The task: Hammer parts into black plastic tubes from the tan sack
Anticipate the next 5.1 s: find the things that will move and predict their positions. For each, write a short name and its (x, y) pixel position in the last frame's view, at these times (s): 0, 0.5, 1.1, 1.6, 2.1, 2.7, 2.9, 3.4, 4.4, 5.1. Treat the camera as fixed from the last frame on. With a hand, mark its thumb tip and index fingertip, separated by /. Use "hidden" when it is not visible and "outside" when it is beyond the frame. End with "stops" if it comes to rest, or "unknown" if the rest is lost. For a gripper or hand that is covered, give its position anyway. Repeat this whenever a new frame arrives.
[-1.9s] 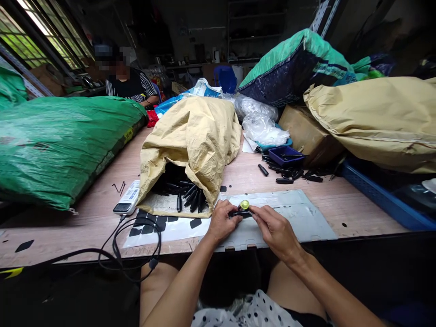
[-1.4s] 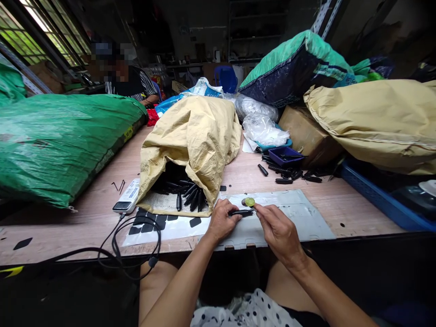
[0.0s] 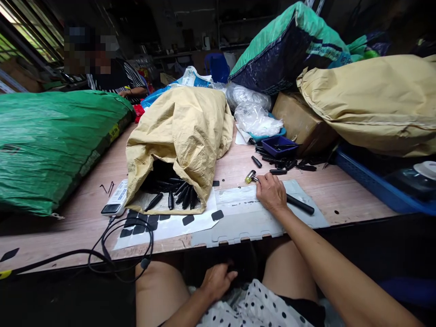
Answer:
small mallet with yellow tip and black handle: (280, 194) (280, 195) (279, 195) (280, 194) (281, 195) (283, 193) (281, 202) (269, 223) (280, 194) (280, 193)
black plastic tube: (154, 202) (154, 202) (166, 197) (234, 211) stops
left hand: (235, 276)/(236, 268) (202, 239)/(206, 235) (177, 194)/(173, 192) (240, 217)/(238, 204) (236, 214)/(234, 208) stops
right hand: (258, 183)/(257, 180) (258, 183)/(257, 180) (258, 183)/(257, 180) (258, 183)/(257, 179) (258, 183)/(257, 179) (262, 180)/(258, 176) (264, 191)/(257, 183) (252, 215)/(242, 203) (259, 185)/(254, 180) (258, 185)/(256, 183)

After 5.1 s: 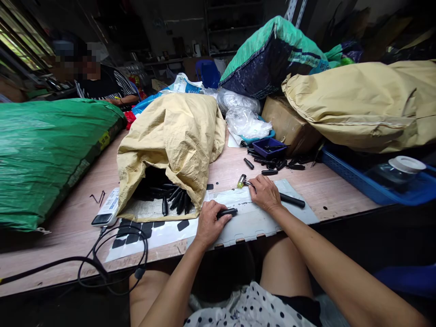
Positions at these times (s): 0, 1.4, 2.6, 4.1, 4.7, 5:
small mallet with yellow tip and black handle: (272, 193) (272, 193) (272, 193) (263, 219) (271, 193) (270, 192)
black plastic tube: (165, 206) (165, 206) (230, 211) stops
left hand: (229, 215)/(228, 211) (223, 266)/(227, 266) (231, 214)/(229, 208) stops
right hand: (251, 186)/(249, 184) (251, 186)/(249, 183) (251, 186)/(249, 183) (246, 212)/(236, 203) (249, 184)/(246, 181) (248, 184)/(247, 181)

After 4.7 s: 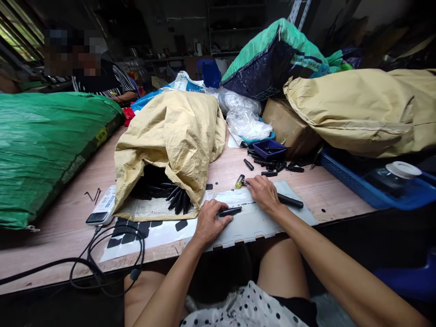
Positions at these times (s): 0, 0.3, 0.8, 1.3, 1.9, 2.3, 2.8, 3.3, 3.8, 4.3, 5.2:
small mallet with yellow tip and black handle: (270, 193) (269, 193) (271, 192) (272, 193) (273, 193) (273, 192) (273, 192) (273, 192) (273, 193) (264, 210) (264, 219)
black plastic tube: (230, 212) (230, 211) (229, 213) (245, 244) (223, 266) hidden hidden hidden hidden hidden hidden
black plastic tube: hidden hidden hidden hidden hidden (181, 204) (181, 204) (229, 212) stops
left hand: (230, 215)/(228, 209) (229, 213)/(228, 210) (229, 215)/(228, 211) (242, 252)/(243, 244) (225, 270)/(227, 259) (204, 242)/(207, 237) (183, 205)/(178, 206) (230, 215)/(228, 211) stops
right hand: (249, 185)/(246, 181) (248, 185)/(247, 182) (250, 183)/(250, 181) (252, 182)/(252, 180) (252, 182)/(253, 180) (253, 182)/(252, 180) (252, 182)/(253, 180) (253, 182)/(253, 180) (253, 183)/(252, 179) (247, 198)/(240, 190) (249, 209)/(238, 199)

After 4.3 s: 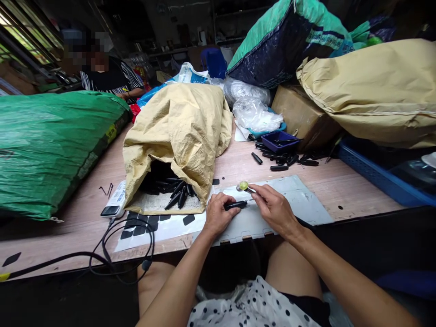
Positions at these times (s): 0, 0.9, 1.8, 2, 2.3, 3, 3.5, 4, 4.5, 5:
small mallet with yellow tip and black handle: (274, 207) (274, 216) (281, 185) stops
black plastic tube: (236, 205) (235, 205) (235, 206) (236, 205) (236, 206) (246, 268) hidden hidden hidden hidden
black plastic tube: (183, 199) (183, 199) (183, 199) (183, 199) (183, 199) (183, 199) (183, 199) (180, 199) (223, 208) (237, 204)
left hand: (238, 209)/(236, 204) (237, 209)/(236, 204) (238, 210)/(236, 203) (238, 208)/(237, 204) (238, 208)/(236, 205) (249, 276)/(249, 268) (239, 274)/(243, 267) (182, 196)/(178, 201) (222, 210)/(218, 207) (236, 207)/(234, 203)
right hand: (255, 194)/(248, 185) (258, 206)/(246, 195) (259, 178)/(256, 173) stops

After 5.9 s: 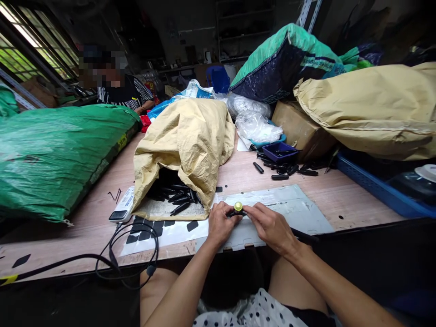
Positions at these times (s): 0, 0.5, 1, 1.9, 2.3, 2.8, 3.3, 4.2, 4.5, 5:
small mallet with yellow tip and black handle: (275, 224) (285, 209) (280, 193) (279, 194) (279, 193) (280, 193) (279, 193) (275, 214) (275, 222) (282, 211)
black plastic tube: (236, 213) (240, 212) (240, 213) (244, 279) hidden hidden hidden hidden hidden hidden
black plastic tube: (181, 209) (181, 209) (181, 209) (181, 209) (181, 209) (181, 207) (239, 217) (238, 210) stops
left hand: (240, 216)/(239, 212) (240, 216)/(239, 211) (239, 217)/(238, 212) (243, 285)/(243, 275) (234, 271)/(235, 276) (183, 207)/(177, 206) (239, 219)/(236, 216) (241, 213)/(239, 208) stops
right hand: (254, 213)/(242, 206) (263, 198)/(254, 190) (258, 185)/(255, 181) (257, 185)/(256, 182) (257, 185)/(256, 182) (257, 185)/(256, 181) (257, 185)/(256, 181) (255, 202)/(245, 194) (252, 211)/(241, 206) (261, 199)/(252, 191)

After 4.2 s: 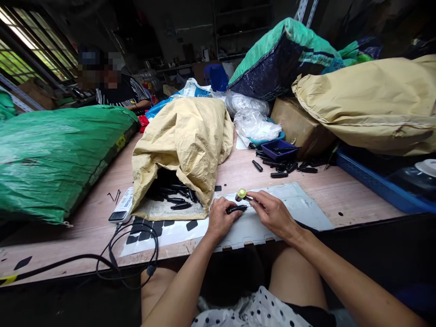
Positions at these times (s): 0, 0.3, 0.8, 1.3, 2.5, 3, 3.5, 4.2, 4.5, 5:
small mallet with yellow tip and black handle: (274, 213) (274, 220) (281, 209) (276, 192) stops
black plastic tube: (236, 209) (235, 209) (237, 208) (237, 210) (234, 209) (234, 209) (235, 209) (237, 269) hidden hidden
left hand: (240, 212)/(238, 208) (240, 211)/(238, 210) (240, 212)/(238, 209) (240, 213)/(237, 209) (235, 213)/(233, 208) (237, 212)/(233, 208) (238, 213)/(235, 209) (243, 282)/(245, 275) unknown
right hand: (254, 201)/(244, 193) (251, 210)/(239, 206) (259, 198)/(251, 190) (254, 184)/(250, 180) (254, 184)/(253, 181) stops

